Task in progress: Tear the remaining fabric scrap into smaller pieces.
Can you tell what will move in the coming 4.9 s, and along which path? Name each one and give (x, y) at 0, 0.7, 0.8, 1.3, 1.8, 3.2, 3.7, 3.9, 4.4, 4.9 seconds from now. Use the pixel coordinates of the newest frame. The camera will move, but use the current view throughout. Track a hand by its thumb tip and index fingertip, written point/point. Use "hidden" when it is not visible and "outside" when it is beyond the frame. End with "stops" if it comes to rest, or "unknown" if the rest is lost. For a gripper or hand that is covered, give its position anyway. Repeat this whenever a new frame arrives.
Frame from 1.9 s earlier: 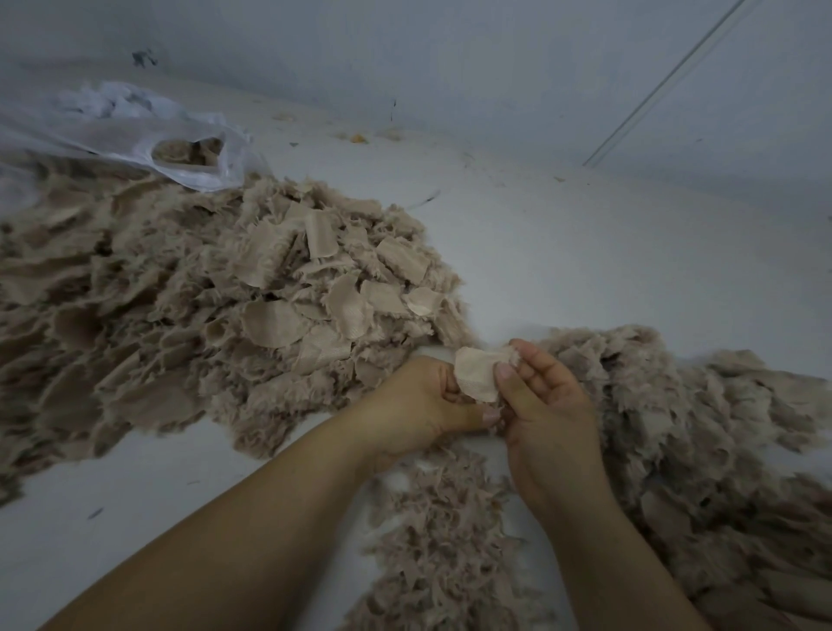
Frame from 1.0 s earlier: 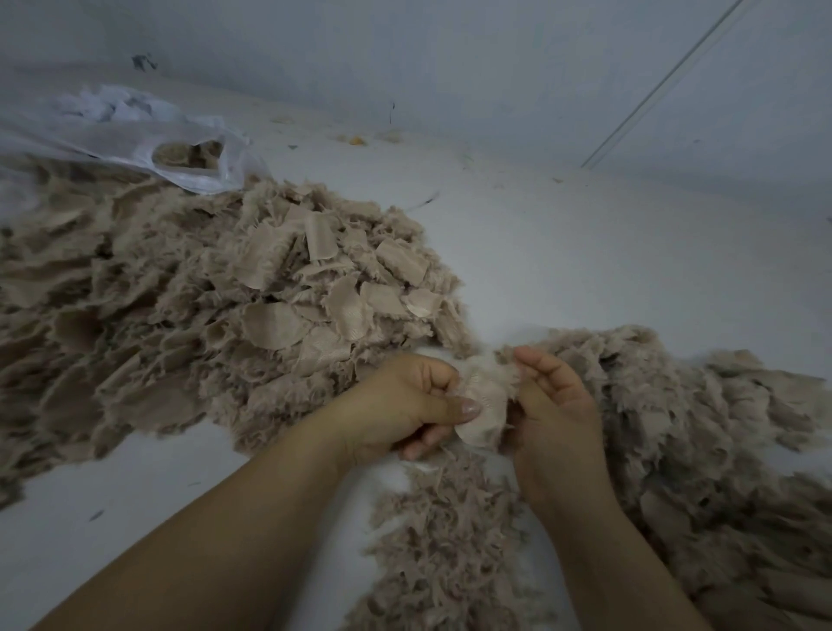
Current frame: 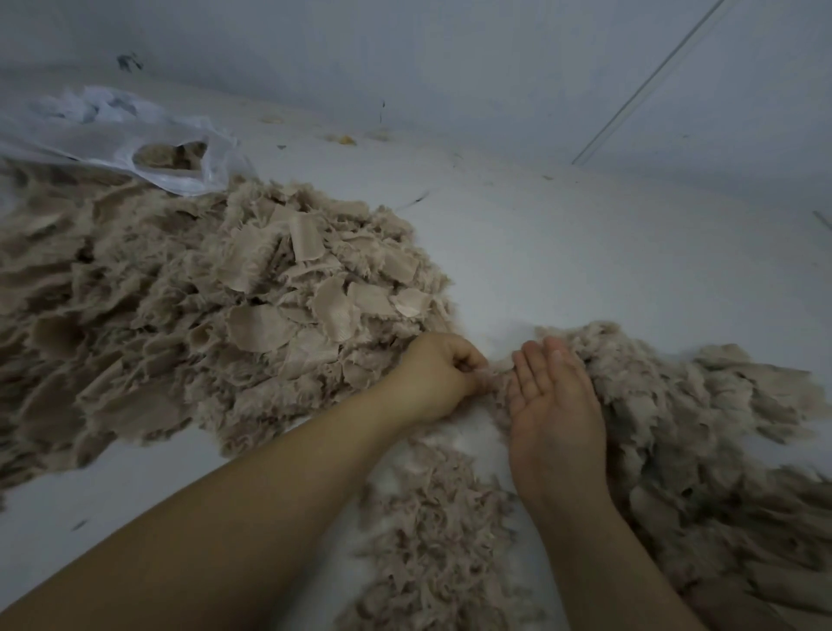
beige fabric scrap: (498, 377) (467, 379) (464, 379) (473, 379) (461, 392) (333, 236) stops
left hand: (488, 375)/(485, 380) (453, 379)/(467, 370) (448, 378)/(462, 371) (460, 373)/(462, 382) (469, 394)/(476, 374) (508, 375)/(497, 371) (494, 367)/(489, 382) (509, 399)/(496, 365) (485, 383)/(486, 369) (473, 413)/(463, 405)
right hand: (547, 355)/(542, 336) (481, 373)/(493, 339) (480, 380)/(489, 341) (488, 350)/(478, 353) (461, 375)/(471, 381) (564, 355)/(546, 338) (560, 359)/(545, 339) (559, 354)/(542, 334) (561, 359)/(548, 344) (562, 365)/(553, 346)

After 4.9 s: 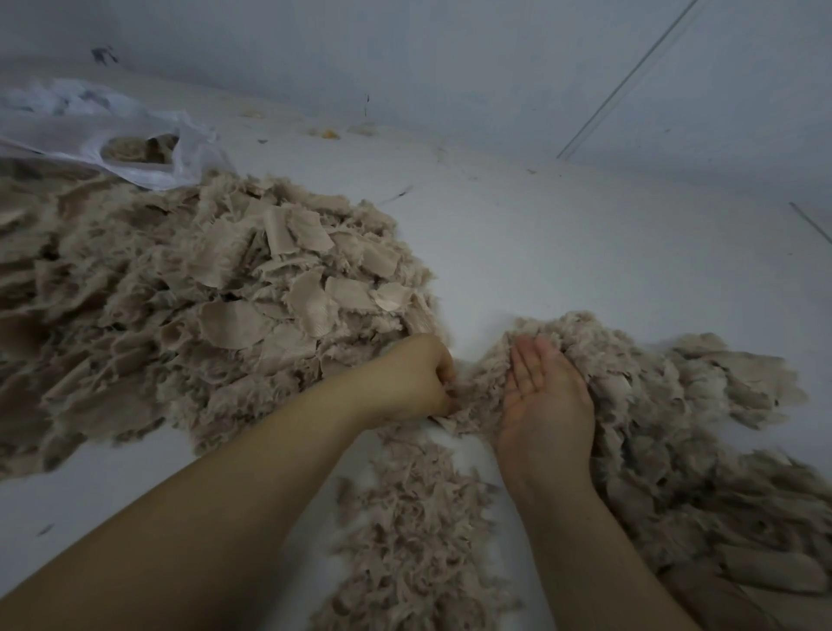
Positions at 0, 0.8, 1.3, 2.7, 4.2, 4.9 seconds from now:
beige fabric scrap: (471, 390) (464, 371) (422, 354) (462, 365) (441, 381) (440, 379)
left hand: (454, 406)/(443, 399) (455, 351)/(465, 361) (426, 327)/(423, 344) (451, 348)/(447, 366) (432, 351)/(425, 380) (422, 349)/(411, 374)
right hand: (541, 357)/(533, 338) (472, 359)/(457, 385) (502, 353)/(485, 375) (479, 347)/(450, 342) (468, 352)/(446, 385) (486, 350)/(464, 374)

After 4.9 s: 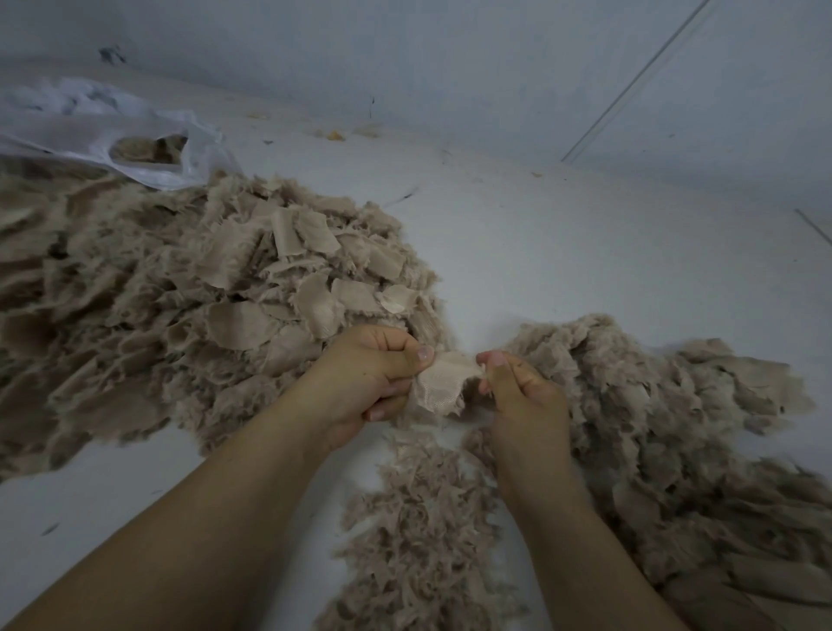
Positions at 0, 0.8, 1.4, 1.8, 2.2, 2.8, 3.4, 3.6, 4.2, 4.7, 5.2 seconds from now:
beige fabric scrap: (446, 383) (377, 249) hidden hidden hidden hidden hidden hidden hidden hidden hidden
beige fabric scrap: hidden hidden hidden (452, 367) (460, 389) (467, 394) (466, 400) (446, 358) hidden hidden hidden
beige fabric scrap: hidden hidden hidden hidden hidden hidden hidden hidden (491, 384) (476, 371) (428, 346)
left hand: (428, 352)/(417, 378) (379, 289)/(387, 275) (487, 422)/(479, 394) (442, 354)/(436, 362) (458, 371)/(451, 373) (434, 407)/(431, 412) (450, 391)/(436, 413) (430, 344)/(434, 359) (480, 388)/(474, 400) (449, 365)/(459, 379) (414, 362)/(438, 347)
right hand: (491, 354)/(470, 378) (438, 375)/(425, 405) (543, 345)/(487, 340) (468, 360)/(453, 361) (462, 363)/(449, 380) (497, 347)/(466, 383) (491, 345)/(452, 381) (522, 348)/(470, 371) (547, 347)/(504, 333) (471, 369)/(468, 344) (481, 367)/(465, 377)

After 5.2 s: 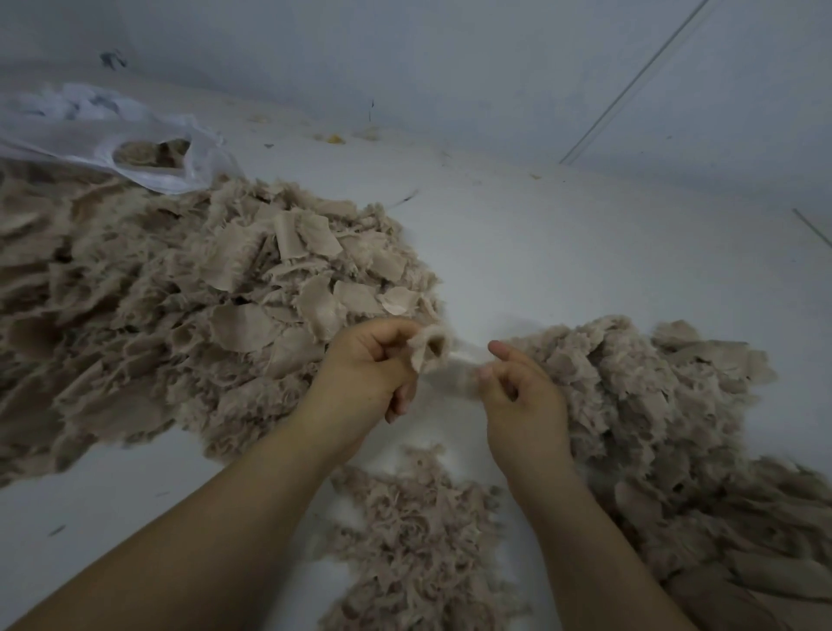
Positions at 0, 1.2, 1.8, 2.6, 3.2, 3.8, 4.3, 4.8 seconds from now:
beige fabric scrap: (430, 347) (465, 366) (458, 381) (444, 384) (399, 304) hidden hidden hidden
beige fabric scrap: hidden hidden hidden hidden (477, 381) (485, 380) (469, 358) (466, 375)
left hand: (416, 363)/(440, 348) (446, 369)/(451, 362) (448, 361)/(467, 363) (452, 355)/(449, 372) (401, 307)/(412, 317) (483, 376)/(459, 398) (452, 350)/(455, 376) (466, 353)/(465, 380)
right hand: (483, 368)/(467, 378) (451, 376)/(465, 394) (455, 361)/(464, 387) (464, 367)/(455, 390) (513, 354)/(484, 361) (528, 348)/(502, 332) (475, 359)/(480, 337) (473, 361)/(477, 350)

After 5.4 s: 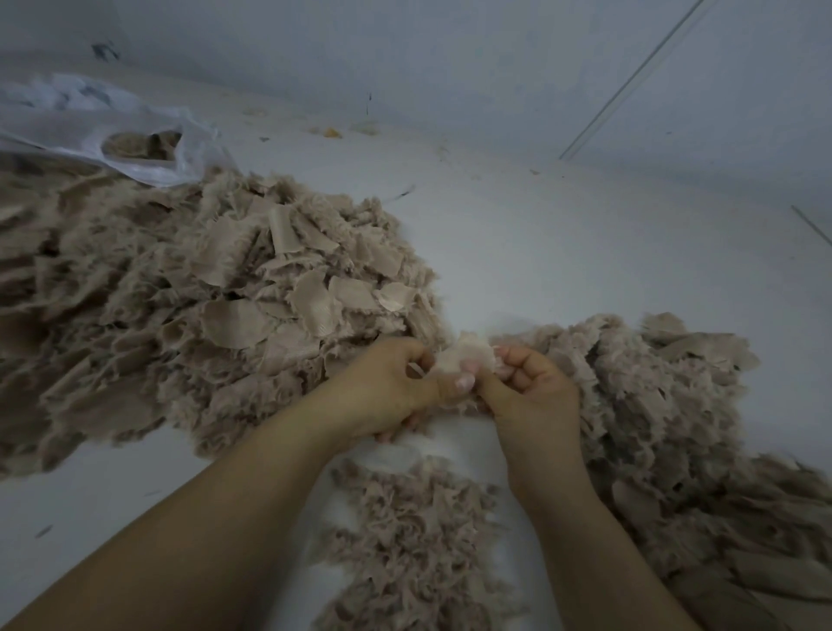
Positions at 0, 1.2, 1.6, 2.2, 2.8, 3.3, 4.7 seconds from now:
beige fabric scrap: (467, 364) (382, 297) stops
beige fabric scrap: hidden hidden (500, 395) (478, 395) (473, 376) (378, 260) (395, 265)
left hand: (471, 384)/(435, 397) (486, 373)/(493, 380) (485, 384)/(496, 382) (438, 384)/(444, 400) (461, 340)/(467, 376) (400, 284)/(410, 275) (477, 392)/(464, 400)
right hand: (468, 364)/(479, 360) (555, 350)/(550, 331) (552, 346)/(542, 328) (542, 357)/(547, 336) (501, 355)/(497, 348) (530, 353)/(519, 347) (550, 355)/(542, 336)

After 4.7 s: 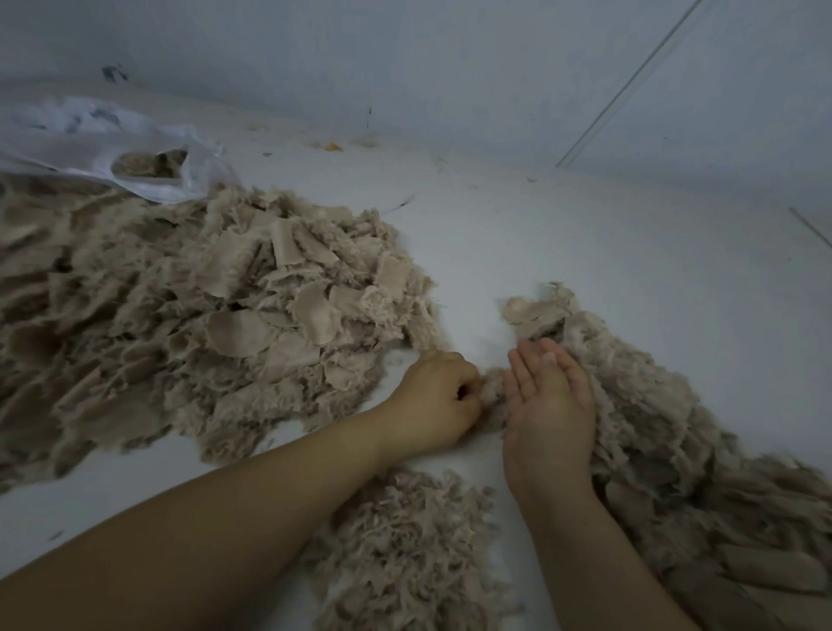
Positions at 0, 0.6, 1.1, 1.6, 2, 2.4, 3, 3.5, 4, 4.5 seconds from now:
beige fabric scrap: (491, 390) (459, 372) (481, 353) (457, 374) (445, 352) hidden hidden hidden hidden hidden
beige fabric scrap: hidden hidden hidden hidden hidden (493, 384) (466, 359) (468, 371) (423, 308) hidden
left hand: (474, 396)/(461, 404) (432, 355)/(439, 369) (443, 344)/(465, 344) (448, 347)/(445, 360) (433, 335)/(439, 360) (496, 396)/(479, 383) (444, 360)/(429, 381) (432, 435)/(419, 442) (416, 320)/(428, 320) (497, 341)/(519, 322)
right hand: (544, 358)/(537, 340) (504, 356)/(506, 338) (458, 371)/(453, 365) (470, 361)/(455, 388) (485, 359)/(464, 376) (542, 350)/(506, 342) (477, 357)/(479, 338) (485, 356)/(469, 366) (508, 348)/(476, 371) (534, 352)/(508, 345)

